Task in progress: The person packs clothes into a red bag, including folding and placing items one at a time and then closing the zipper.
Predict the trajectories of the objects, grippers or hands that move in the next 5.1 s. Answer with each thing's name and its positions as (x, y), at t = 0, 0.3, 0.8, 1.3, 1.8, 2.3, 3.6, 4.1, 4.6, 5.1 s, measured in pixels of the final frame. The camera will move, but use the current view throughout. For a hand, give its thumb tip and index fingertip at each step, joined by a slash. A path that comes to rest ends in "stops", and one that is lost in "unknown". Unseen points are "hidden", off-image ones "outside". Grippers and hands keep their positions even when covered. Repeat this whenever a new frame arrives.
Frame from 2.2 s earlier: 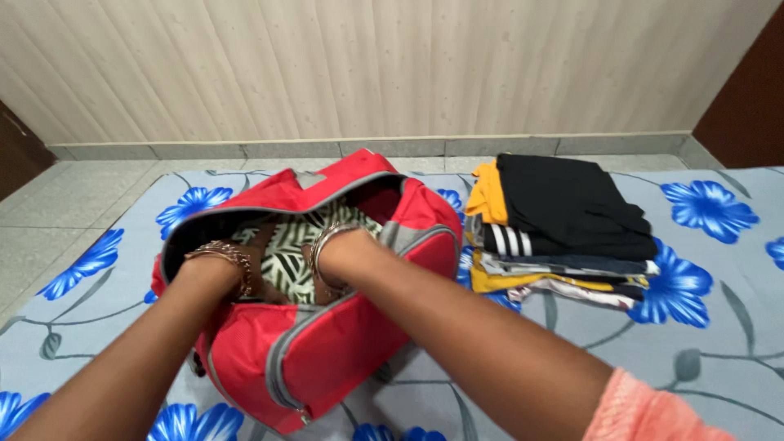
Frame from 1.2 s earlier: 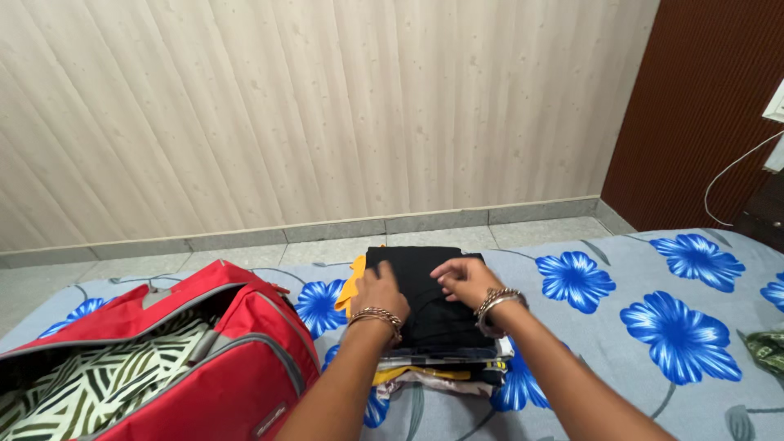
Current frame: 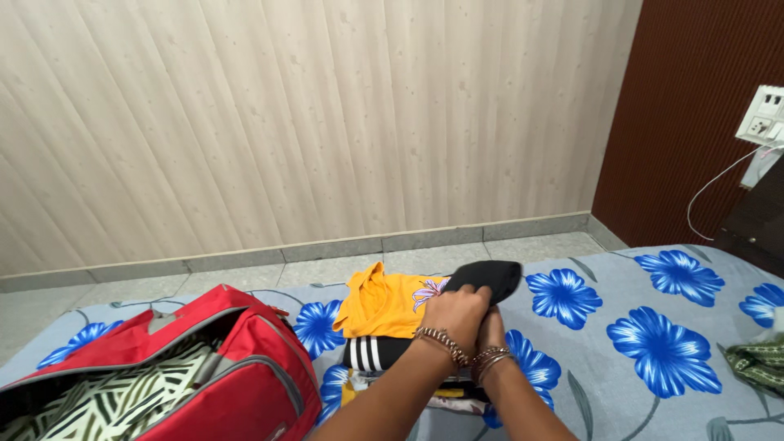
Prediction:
red duffel bag: (172, 382) (172, 382) (172, 382) (172, 382) (59, 438) outside (167, 383) stops
plain black garment: (480, 284) (429, 251) (161, 365) (168, 379) (180, 374) (163, 368) (147, 361) (147, 361) (147, 361) hidden
yellow floral T-shirt: (390, 304) (390, 304) (390, 304) (390, 304) (390, 304) (390, 304) (401, 298) (395, 300) (400, 291) (175, 314)
left hand: (477, 328)/(482, 298) (429, 303)/(462, 290) (92, 333)/(144, 288) (146, 337)/(181, 315) (156, 366)/(158, 336) (192, 416)/(199, 333) (417, 331)/(419, 307) (423, 304)/(423, 295) (367, 293)/(365, 267) (77, 316)/(113, 296)
right hand: (487, 291)/(457, 290) (437, 259)/(408, 254) (245, 288)/(248, 282) (226, 326)/(215, 320) (185, 415)/(225, 388) (184, 385)/(203, 373) (458, 327)/(461, 321) (457, 317)/(477, 292) (428, 271)/(393, 258) (225, 269)/(184, 272)

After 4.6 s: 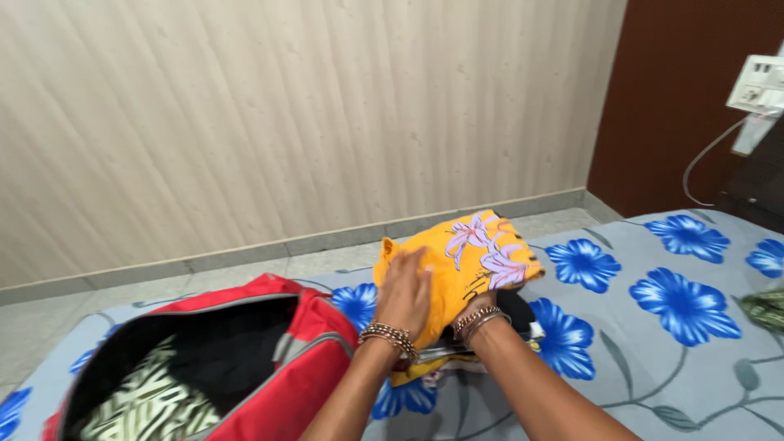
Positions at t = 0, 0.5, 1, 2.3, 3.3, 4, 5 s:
red duffel bag: (214, 374) (214, 374) (214, 374) (197, 429) (230, 397) stops
yellow floral T-shirt: (456, 267) (265, 298) (227, 360) (200, 362) (222, 370) (207, 366) (207, 366)
black pants with white stripes: (514, 309) (514, 309) (514, 309) (514, 309) (514, 309) (514, 309) (452, 300)
left hand: (430, 270)/(423, 246) (174, 308)/(193, 289) (154, 358)/(165, 364) (290, 332)/(299, 322) (233, 425)/(219, 325) (391, 300)/(384, 271) (508, 328)/(487, 303)
right hand: (481, 246)/(444, 237) (301, 254)/(260, 261) (271, 304)/(266, 314) (255, 312)/(257, 308) (262, 411)/(256, 325) (406, 294)/(398, 288) (506, 282)/(514, 271)

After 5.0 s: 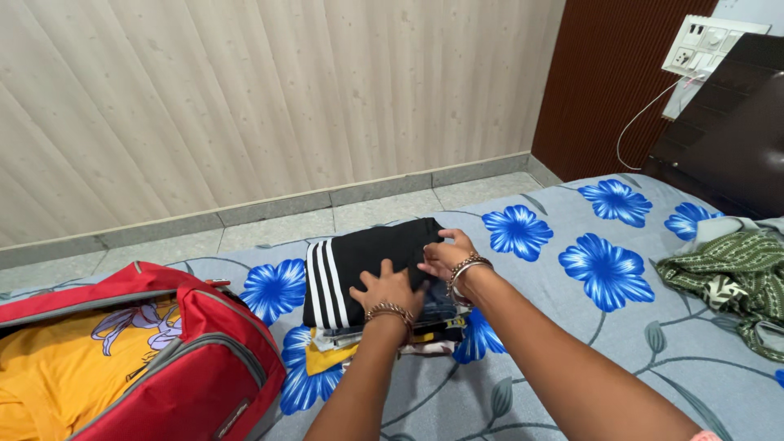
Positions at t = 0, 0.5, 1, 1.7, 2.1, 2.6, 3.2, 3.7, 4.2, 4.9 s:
red duffel bag: (147, 365) (147, 365) (147, 365) outside outside outside outside (92, 427) (122, 420) (129, 421)
black pants with white stripes: (371, 269) (384, 233) outside outside (42, 351) (1, 363) (41, 352) (89, 356) (61, 374) (57, 379)
left hand: (427, 295)/(409, 270) (407, 249)/(396, 220) (107, 310)/(69, 265) (125, 335)/(122, 292) (138, 372)/(155, 376) outside outside (52, 334)/(44, 286) (13, 330)/(39, 301) (32, 290)/(45, 260)
right hand: (432, 246)/(441, 235) (432, 211)/(393, 217) (133, 276)/(112, 277) (103, 379)/(160, 353) (49, 342)/(111, 362) (74, 366)/(125, 353) (97, 401)/(79, 310) (95, 422)/(112, 321) (22, 406)/(106, 327) (10, 423)/(79, 336)

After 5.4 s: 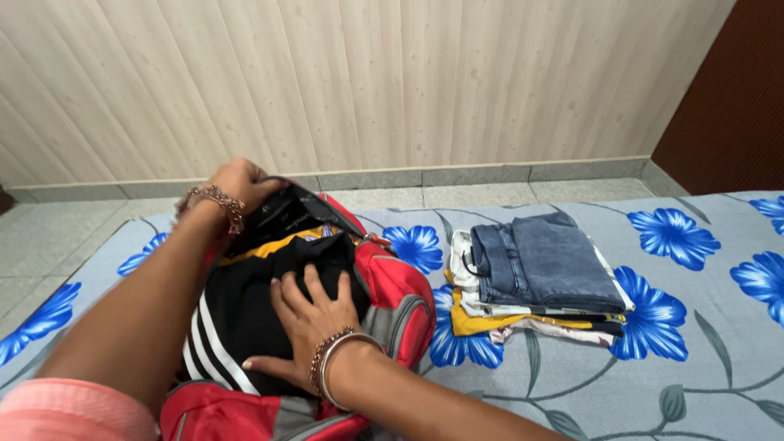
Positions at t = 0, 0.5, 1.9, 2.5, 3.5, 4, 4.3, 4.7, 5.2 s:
red duffel bag: (312, 325) (284, 351) (290, 353) (290, 353) (290, 353) (290, 353) (290, 353) (290, 353) (292, 367)
black pants with white stripes: (263, 312) (271, 329) (239, 296) (239, 296) (239, 296) (239, 296) hidden hidden hidden
folded blue jeans: (543, 263) (543, 263) (543, 263) (547, 260) (577, 198) (390, 254) (303, 302) (277, 300) (281, 325)
left hand: (289, 187)/(275, 193) (297, 261)/(287, 252) (447, 240)/(438, 228) (573, 326)/(587, 277) (568, 215)/(573, 186) (323, 228)/(289, 212) (203, 303)/(234, 300) (170, 291)/(176, 290) (200, 265)/(246, 226)
right hand: (246, 363)/(278, 276) (244, 335)/(285, 260) (436, 251)/(428, 228) (593, 288)/(583, 277) (622, 203)/(589, 204) (454, 232)/(431, 254) (321, 275)/(338, 289) (282, 304)/(315, 276) (292, 321)/(343, 277)

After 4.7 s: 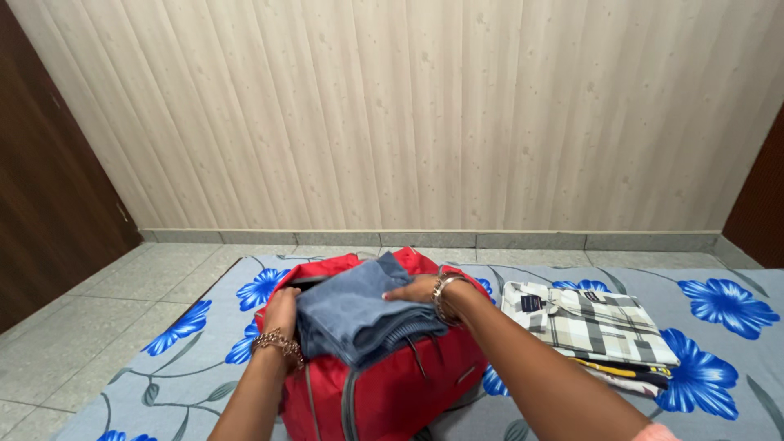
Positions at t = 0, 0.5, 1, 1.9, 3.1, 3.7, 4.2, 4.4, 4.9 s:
red duffel bag: (374, 361) (382, 349) (381, 348) (375, 351) (369, 361) (369, 361) (364, 360) (368, 348) (383, 320)
folded blue jeans: (368, 306) (374, 320) (362, 294) (367, 309) (367, 301) (370, 308) (367, 298) (353, 287) (362, 302)
left hand: (301, 290)/(300, 292) (331, 269)/(361, 246) (309, 260)/(315, 248) (291, 318)/(285, 309) (364, 330)/(369, 315) (375, 363)/(370, 286) (376, 352)/(382, 278) (373, 335)/(399, 294) (353, 357)/(359, 285)
right hand: (384, 298)/(400, 287) (390, 309)/(419, 290) (384, 269)/(401, 264) (326, 355)/(327, 301) (390, 351)/(408, 280) (415, 369)/(433, 356) (407, 342)/(425, 327) (405, 290)/(431, 295) (389, 348)/(361, 285)

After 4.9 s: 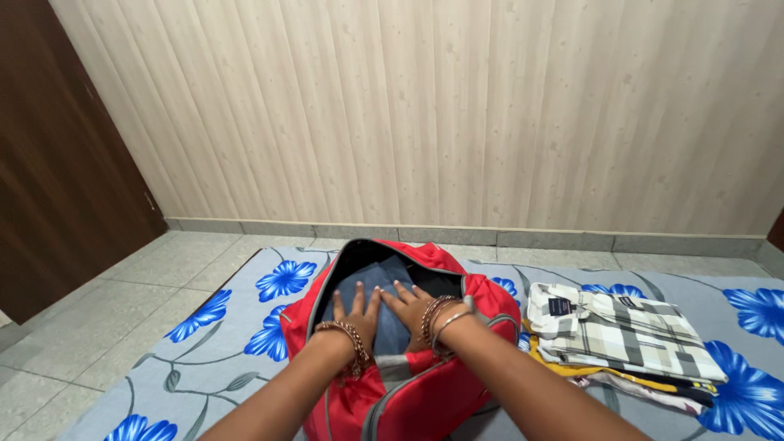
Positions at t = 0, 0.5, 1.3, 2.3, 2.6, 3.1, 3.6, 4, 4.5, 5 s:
red duffel bag: (398, 349) (398, 349) (398, 349) (398, 349) (398, 349) (398, 349) (398, 349) (393, 326) (398, 323) (388, 332)
folded blue jeans: (380, 304) (387, 291) (346, 296) stops
white and grey plaid shirt: (622, 333) (622, 333) (637, 317) (565, 308) (555, 305) (535, 200) (398, 292) (415, 267) (428, 255) hidden
left hand: (369, 362)/(378, 288) (379, 345)/(384, 296) (667, 334)/(661, 297) (548, 307)/(529, 302) (546, 311)/(525, 310) (525, 180)/(500, 189) (402, 259)/(400, 274) (391, 246)/(383, 252) (416, 246)/(389, 229) (437, 261)/(441, 247)
right hand: (407, 356)/(380, 288) (408, 335)/(391, 296) (697, 332)/(701, 317) (589, 295)/(602, 276) (574, 300)/(589, 297) (570, 209)/(549, 204) (468, 218)/(442, 239) (457, 221)/(451, 221) (462, 233)/(454, 231) (450, 289)/(459, 262)

